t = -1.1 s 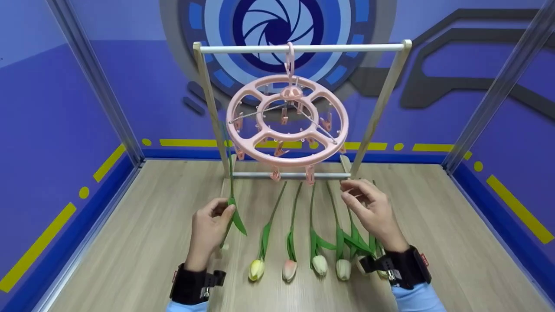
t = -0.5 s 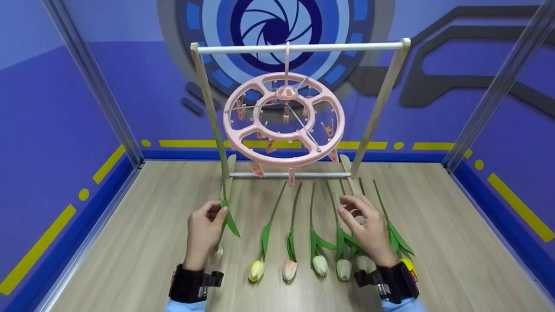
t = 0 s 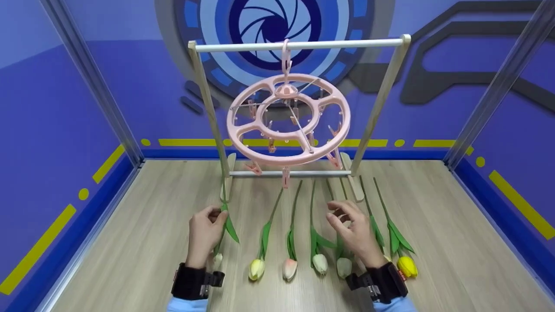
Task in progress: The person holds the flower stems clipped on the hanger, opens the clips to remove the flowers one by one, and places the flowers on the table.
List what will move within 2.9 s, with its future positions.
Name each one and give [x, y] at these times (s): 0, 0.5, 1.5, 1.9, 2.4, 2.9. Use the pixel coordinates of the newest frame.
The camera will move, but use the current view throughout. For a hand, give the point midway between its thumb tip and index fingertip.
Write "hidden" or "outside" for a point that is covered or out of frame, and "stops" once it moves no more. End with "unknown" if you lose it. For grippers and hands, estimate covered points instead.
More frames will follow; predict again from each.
white tulip with green stem: [225, 213] [232, 219] [239, 225] [242, 225] [250, 229] [250, 229]
left hand: [231, 214] [235, 219] [241, 224] [243, 223] [247, 228] [246, 238]
right hand: [331, 212] [325, 215] [320, 219] [318, 221] stops

